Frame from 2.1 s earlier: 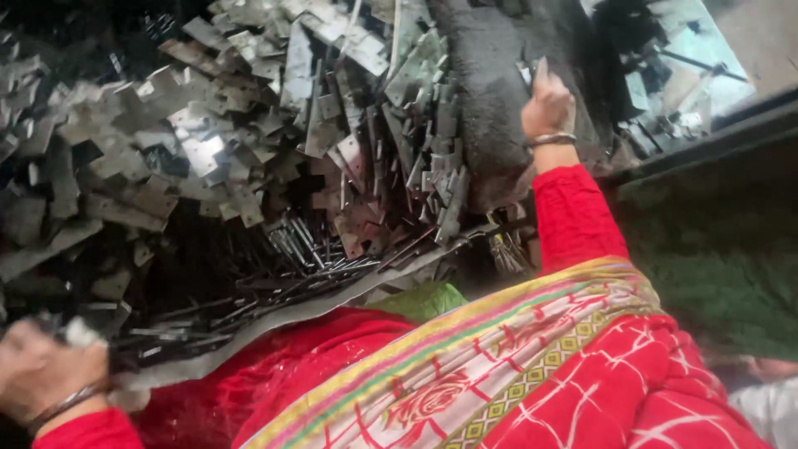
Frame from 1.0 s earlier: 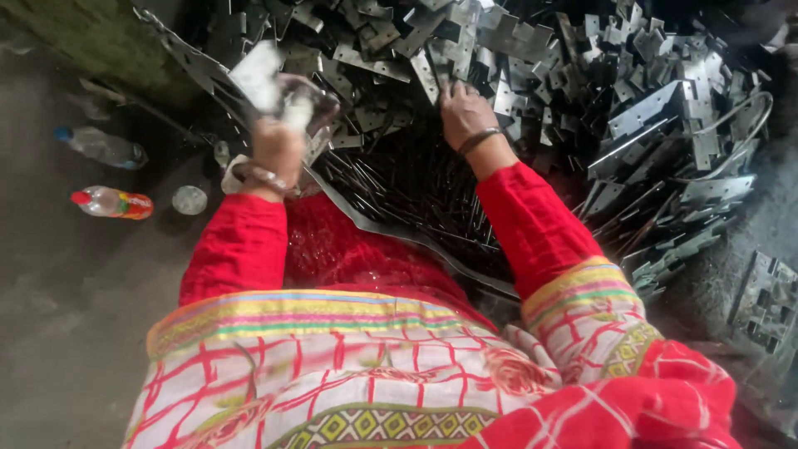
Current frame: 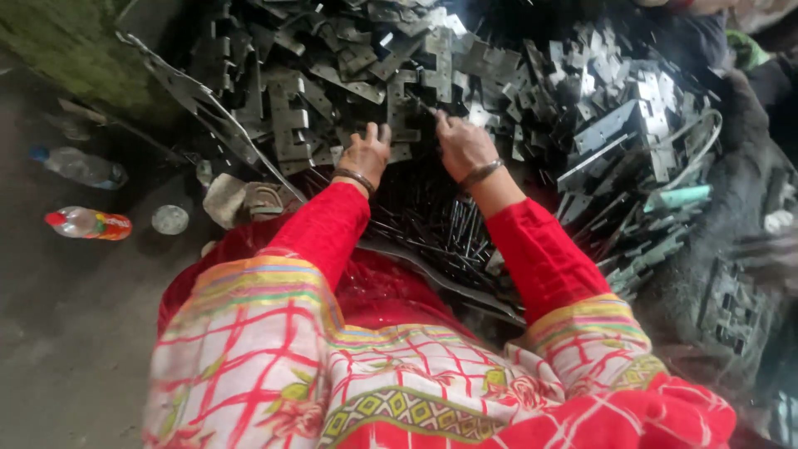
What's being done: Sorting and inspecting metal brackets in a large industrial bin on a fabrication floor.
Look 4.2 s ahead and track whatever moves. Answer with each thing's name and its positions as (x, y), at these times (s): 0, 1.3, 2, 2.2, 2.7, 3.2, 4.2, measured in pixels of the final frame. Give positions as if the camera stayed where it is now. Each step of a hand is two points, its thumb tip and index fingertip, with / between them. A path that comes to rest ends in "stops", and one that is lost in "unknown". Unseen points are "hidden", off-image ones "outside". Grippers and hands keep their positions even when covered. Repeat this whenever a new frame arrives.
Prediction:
notched steel hinge plate: (430, 111) (419, 213) outside (756, 313) stops
rusty notched hinge plate: hidden hidden hidden hidden (441, 221) (376, 119) hidden
notched steel hinge plate: hidden hidden hidden hidden hidden (465, 194) (499, 192)
left hand: (375, 154)/(384, 131) (396, 207)/(413, 208) (432, 209)/(423, 148) (429, 218)/(408, 164) (427, 215)/(429, 197) (384, 127)/(374, 106) (433, 208)/(447, 197)
right hand: (450, 141)/(441, 114) (418, 265)/(414, 218) (733, 342)/(771, 322) (715, 340)/(747, 317) (509, 217)/(497, 183) (469, 221)/(464, 202) (498, 216)/(518, 160)

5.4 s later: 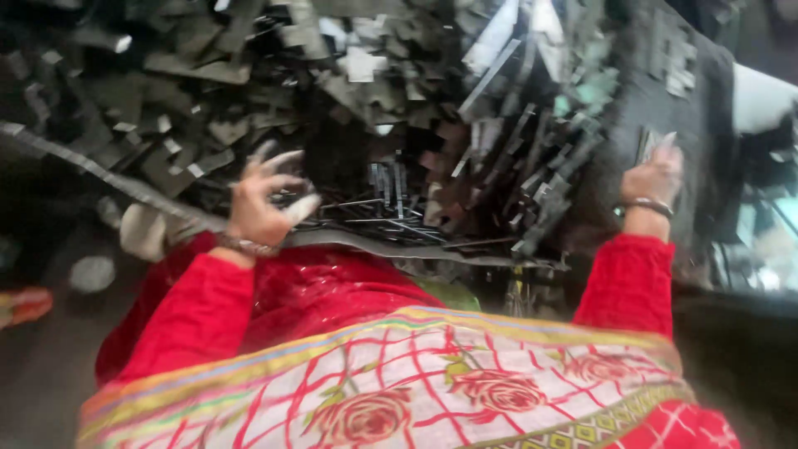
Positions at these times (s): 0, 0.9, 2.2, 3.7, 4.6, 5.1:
notched steel hinge plate: (651, 145) (620, 158) hidden hidden hidden hidden
notched steel hinge plate: hidden (317, 57) (270, 198) (597, 155) (597, 155) hidden
notched steel hinge plate: hidden hidden hidden (46, 110) (99, 84) hidden
notched steel hinge plate: hidden hidden hidden hidden (339, 168) (254, 154)
left hand: (312, 198)/(300, 188) (280, 147)/(262, 142) (298, 166)/(318, 165) (91, 105)/(104, 100) (179, 126)/(183, 116) (170, 136)/(150, 127)
right hand: (642, 163)/(669, 132) (320, 113)/(318, 97) (325, 229)/(292, 206) (326, 106)/(312, 80) (338, 180)/(335, 160) (302, 158)/(278, 93)

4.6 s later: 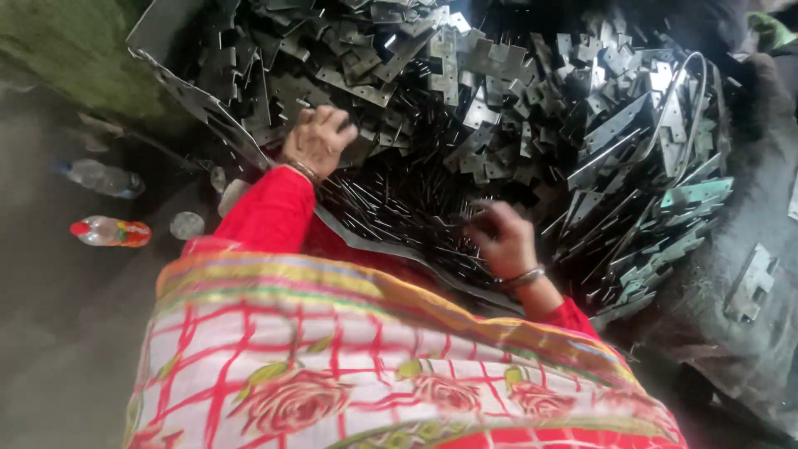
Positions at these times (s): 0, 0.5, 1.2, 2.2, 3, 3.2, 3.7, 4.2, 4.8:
notched steel hinge plate: (480, 220) (415, 189) outside (742, 258) (742, 258) (742, 258) hidden hidden hidden
notched steel hinge plate: hidden hidden hidden hidden (473, 213) (449, 222) (497, 196) (440, 176) (780, 274)
left hand: (341, 145)/(347, 137) (339, 153)/(324, 141) (367, 170)/(365, 153) (358, 185)/(347, 169) (348, 138)/(332, 119) (384, 150)/(369, 104) (381, 163)/(378, 160) (443, 191)/(439, 175) (385, 162)/(369, 132)
right hand: (467, 228)/(471, 209) (443, 200)/(447, 144) (783, 295)/outside (469, 102)/(471, 93) (483, 224)/(481, 209) (471, 236)/(467, 221) (514, 179)/(521, 153) (479, 197)/(472, 175) (765, 291)/(780, 274)

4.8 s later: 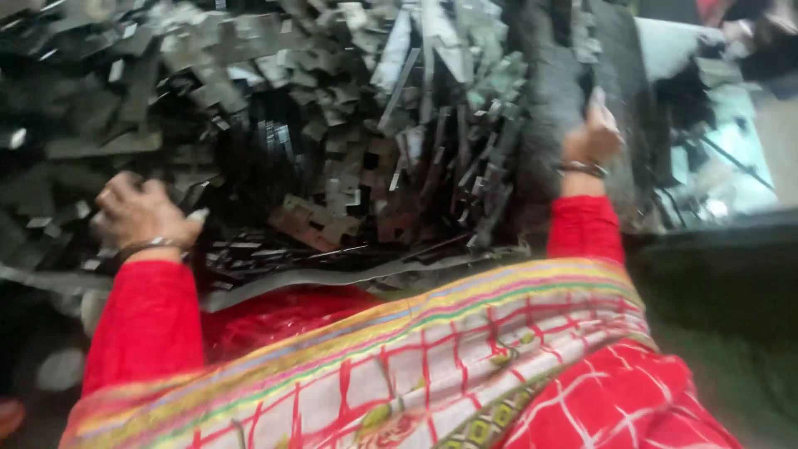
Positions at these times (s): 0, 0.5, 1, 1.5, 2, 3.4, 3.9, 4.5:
notched steel hinge plate: (590, 97) (537, 110) (537, 110) hidden hidden hidden hidden hidden
notched steel hinge plate: hidden (167, 241) (93, 250) (120, 222) (157, 257) (268, 185) (631, 62) (496, 134)
notched steel hinge plate: hidden hidden hidden hidden hidden hidden (199, 182) (157, 231)
left hand: (195, 213)/(152, 195) (205, 244)/(190, 228) (138, 264)/(132, 230) (169, 200)/(163, 194) (205, 246)/(210, 235) (182, 209)/(136, 192) (220, 214)/(165, 209) (191, 234)/(180, 224)
right hand: (587, 118)/(589, 98) (358, 182)/(339, 162) (288, 221)/(277, 190) (286, 225)/(284, 199) (358, 127)/(356, 117) (350, 189)/(335, 154) (603, 110)/(631, 62) (338, 207)/(309, 193)

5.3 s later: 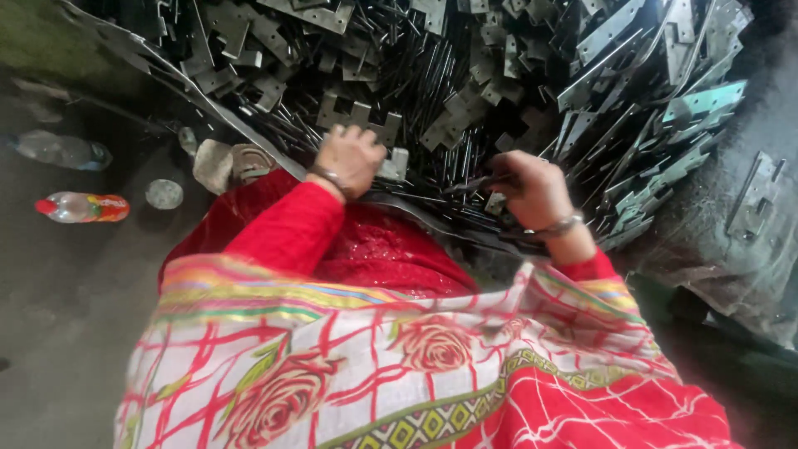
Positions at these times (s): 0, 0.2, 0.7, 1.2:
notched steel hinge plate: (362, 122) (366, 122) (366, 122) (383, 122)
rusty notched hinge plate: (480, 183) (526, 154) (408, 173) (784, 163)
left hand: (366, 164)/(370, 160) (355, 141)/(354, 129) (388, 140)/(410, 138) (366, 144)/(371, 108)
right hand: (498, 186)/(497, 169) (538, 152)/(550, 136) (424, 188)/(424, 139) (785, 170)/outside

